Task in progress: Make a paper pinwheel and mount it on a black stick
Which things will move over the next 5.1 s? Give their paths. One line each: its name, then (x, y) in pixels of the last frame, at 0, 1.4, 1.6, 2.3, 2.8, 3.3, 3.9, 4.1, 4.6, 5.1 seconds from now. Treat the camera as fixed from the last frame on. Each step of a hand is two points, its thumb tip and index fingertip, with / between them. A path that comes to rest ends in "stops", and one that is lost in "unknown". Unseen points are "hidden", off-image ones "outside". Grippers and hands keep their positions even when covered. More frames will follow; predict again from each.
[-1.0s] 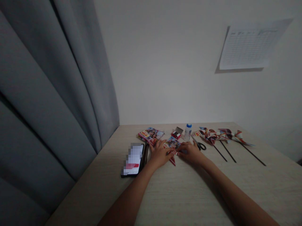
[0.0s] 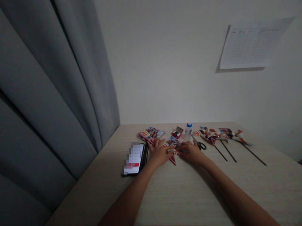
glue bottle with blue cap: (188, 131) (188, 131) (188, 131) (188, 131) (188, 131) (188, 131) (189, 131) (189, 130) (187, 134) (182, 141)
left hand: (174, 152)/(173, 147) (170, 160)/(173, 145) (168, 157)/(171, 144) (166, 149)/(166, 139) (170, 150)/(168, 145) (171, 152)/(170, 149) stops

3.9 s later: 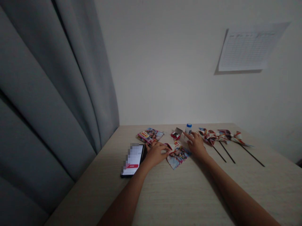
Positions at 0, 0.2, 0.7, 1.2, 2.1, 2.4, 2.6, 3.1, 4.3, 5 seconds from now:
glue bottle with blue cap: (188, 132) (188, 131) (186, 136) (181, 142) (185, 137) (184, 135) (185, 135) (188, 134) stops
right hand: (190, 141)/(184, 132) (193, 140)/(184, 132) (188, 141)/(185, 131) (180, 141)/(182, 145) (183, 138)/(183, 141) (182, 139)/(181, 135) (182, 140)/(182, 131) (188, 136)/(187, 131) (191, 139)/(187, 134) (178, 160)/(178, 159)

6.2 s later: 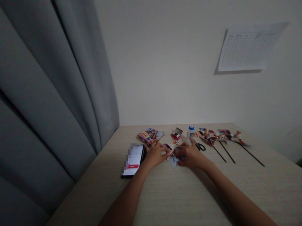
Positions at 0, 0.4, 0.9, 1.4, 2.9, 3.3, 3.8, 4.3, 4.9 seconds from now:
right hand: (179, 164)/(179, 160) (181, 161)/(177, 159) (179, 154)/(178, 156) (178, 151)/(178, 152) (177, 152)/(178, 154) (178, 155)/(176, 153) stops

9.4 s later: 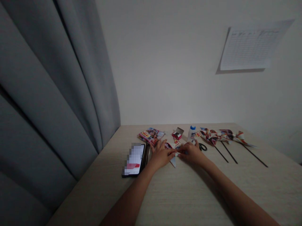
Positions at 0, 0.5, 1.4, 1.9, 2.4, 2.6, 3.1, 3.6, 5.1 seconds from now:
left hand: (175, 154)/(176, 150) (175, 154)/(175, 150) (174, 154)/(174, 151) (173, 155)/(174, 151) (173, 154)/(174, 151) (173, 152)/(173, 149) (175, 152)/(176, 150) (174, 152)/(175, 150) (168, 155)/(170, 149)
right hand: (179, 155)/(177, 153) (179, 155)/(177, 152) (179, 155)/(177, 153) (179, 156)/(177, 152) (179, 155)/(177, 153) (179, 155)/(177, 153) (179, 155)/(177, 153) (179, 155)/(177, 153) (194, 137)/(192, 134)

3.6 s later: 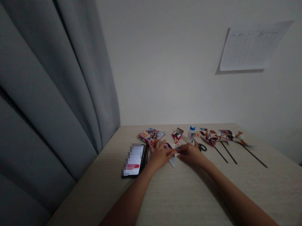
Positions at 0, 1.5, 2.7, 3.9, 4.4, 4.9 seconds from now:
glue bottle with blue cap: (192, 134) (192, 134) (191, 136) (184, 144) (179, 143) (185, 138)
left hand: (174, 153)/(175, 150) (168, 155)/(170, 150) (167, 151)/(166, 149) (173, 155)/(171, 148) stops
right hand: (179, 156)/(177, 153) (194, 137)/(191, 135) (197, 140)/(189, 131) (180, 144)/(184, 147) (177, 148)/(180, 148) (182, 141)/(182, 143)

